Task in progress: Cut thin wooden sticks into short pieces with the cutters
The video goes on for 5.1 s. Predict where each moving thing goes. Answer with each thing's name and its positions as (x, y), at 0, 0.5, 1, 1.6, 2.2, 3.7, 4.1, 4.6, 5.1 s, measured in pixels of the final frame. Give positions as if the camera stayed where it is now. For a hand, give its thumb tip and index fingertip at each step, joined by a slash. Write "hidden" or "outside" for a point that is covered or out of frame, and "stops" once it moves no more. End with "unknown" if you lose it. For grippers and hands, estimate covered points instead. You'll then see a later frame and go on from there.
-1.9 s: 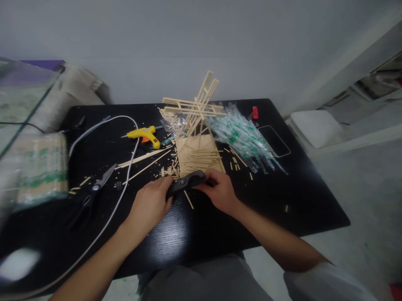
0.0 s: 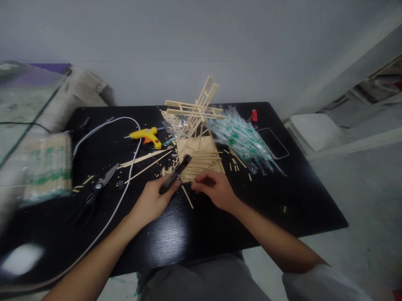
dark gray cutters: (176, 173) (166, 166) (167, 166) (166, 165) (167, 165) (155, 164) (165, 169) (173, 175) (181, 182)
short thin wooden stick: (192, 182) (197, 169) (193, 169) hidden hidden hidden hidden hidden hidden
short thin wooden stick: (187, 196) (187, 196) (187, 196) (187, 196) (187, 196) (185, 176) (188, 178) (197, 183) (193, 179)
left hand: (179, 183)/(177, 189) (179, 177)/(176, 186) (179, 176)/(173, 186) (177, 175)/(172, 185) (178, 176)/(172, 185) (171, 173)/(169, 176) (178, 179)/(176, 183) (171, 182)/(171, 183) (169, 188)/(173, 177)
right hand: (190, 186)/(195, 184) (204, 166)/(204, 164) (204, 169)/(195, 168) (219, 165)/(219, 165) (216, 166)/(218, 168) (192, 182)/(197, 173) (195, 178)/(196, 174) (195, 180)/(190, 177) (194, 181)/(196, 180)

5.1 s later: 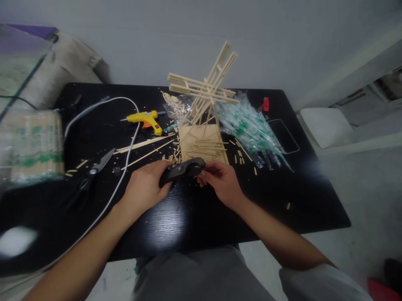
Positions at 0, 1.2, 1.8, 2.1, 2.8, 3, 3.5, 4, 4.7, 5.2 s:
left hand: (169, 178)/(173, 166) (172, 180)/(176, 168) (172, 179)/(176, 168) (171, 180)/(174, 173) (167, 180)/(171, 173) (168, 180)/(172, 173) (169, 180)/(171, 177) (168, 180)/(173, 174) (171, 180)/(171, 179) (170, 180)/(174, 175)

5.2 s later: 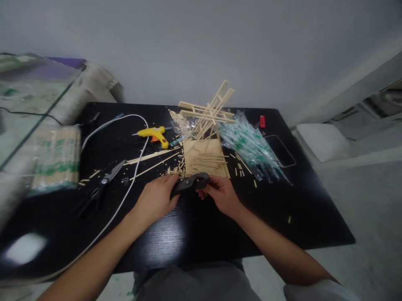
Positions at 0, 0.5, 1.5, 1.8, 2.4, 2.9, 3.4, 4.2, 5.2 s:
dark gray cutters: (190, 183) (191, 182) (190, 181) (191, 181) (171, 163) (162, 164) (160, 161) (157, 157) (157, 160)
short thin wooden stick: (199, 181) (200, 180) (200, 181) (200, 181) (195, 182) (195, 175) (199, 171) hidden hidden
left hand: (174, 190)/(178, 185) (175, 191)/(178, 188) (174, 190)/(178, 186) (174, 191)/(177, 188) (178, 182)/(176, 184) (175, 176)/(169, 183) (161, 167)/(159, 166) (154, 165)/(149, 166) (163, 163)/(162, 163)
right hand: (199, 183)/(198, 189) (199, 182)/(199, 188) (200, 182)/(199, 189) (200, 181)/(199, 189) (198, 183)/(196, 177) (210, 168)/(213, 166) (211, 169)/(203, 167) (210, 168)/(206, 168) (210, 158)/(210, 160)

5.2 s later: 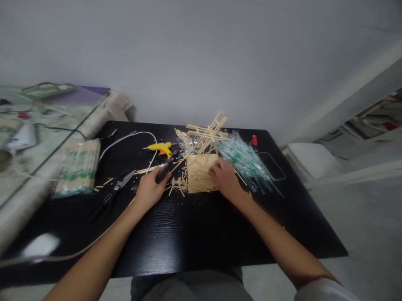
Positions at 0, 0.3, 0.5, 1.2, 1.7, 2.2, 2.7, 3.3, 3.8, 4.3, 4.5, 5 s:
dark gray cutters: (165, 171) (166, 170) (180, 179) (160, 168) (176, 178) (189, 185) (189, 186) (190, 186) (189, 186) (190, 186) (189, 186) (189, 189)
long thin wooden stick: hidden hidden (199, 183) (192, 189) (195, 187) (202, 187) (203, 189) (205, 193) (206, 194) (213, 201) (212, 200) (215, 204)
left hand: (170, 173)/(169, 174) (174, 175)/(173, 178) (186, 191)/(183, 193) (174, 174)/(170, 181) (183, 184)/(183, 184) (181, 194)/(185, 184) (182, 194)/(184, 190) (184, 193)/(186, 188) (184, 194)/(185, 188) (179, 196)/(181, 195) (179, 195)/(181, 195) (181, 196)/(186, 193)
right hand: (210, 170)/(210, 172) (207, 171)/(206, 172) (194, 186)/(194, 176) (202, 197)/(202, 193) (192, 189)/(190, 188) (200, 184)/(201, 193) (201, 184)/(202, 195) (200, 185)/(199, 190) (200, 184)/(199, 190) (200, 184)/(197, 189) (200, 184)/(197, 189) (201, 187)/(197, 196)

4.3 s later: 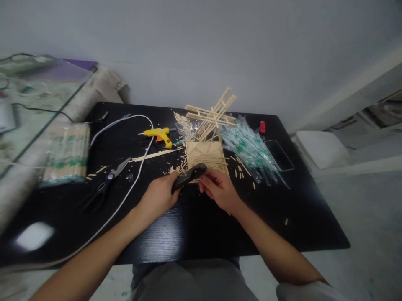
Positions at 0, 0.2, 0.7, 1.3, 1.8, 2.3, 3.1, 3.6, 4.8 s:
left hand: (177, 186)/(179, 185) (177, 185)/(179, 185) (178, 187)/(184, 184) (177, 186)/(180, 185) (178, 187)/(186, 178) (178, 187)/(184, 184) (178, 186)/(181, 185) (180, 187)/(179, 190) (175, 181)/(177, 170)
right hand: (200, 175)/(196, 180) (200, 175)/(196, 180) (200, 179)/(196, 188) (198, 177)/(198, 180) (199, 179)/(200, 186) (199, 178)/(199, 186) (199, 180)/(203, 183) (199, 180)/(202, 181) (201, 176)/(196, 174)

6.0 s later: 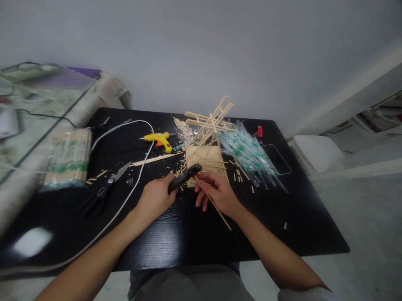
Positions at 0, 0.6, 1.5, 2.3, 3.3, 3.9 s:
dark gray cutters: (184, 176) (172, 165) (165, 170) (165, 167) (153, 175) (141, 155)
long thin wooden stick: (213, 202) (214, 199) (202, 211) (203, 211) (182, 195) (188, 169)
left hand: (175, 185)/(175, 185) (180, 174)/(175, 187) (180, 177)/(184, 189) (177, 174)/(176, 191) (171, 178)/(170, 181) (168, 165)/(161, 169)
right hand: (198, 182)/(195, 180) (199, 178)/(197, 176) (176, 214)/(181, 207) (176, 210)/(181, 205) (204, 174)/(200, 177) (210, 168)/(209, 167)

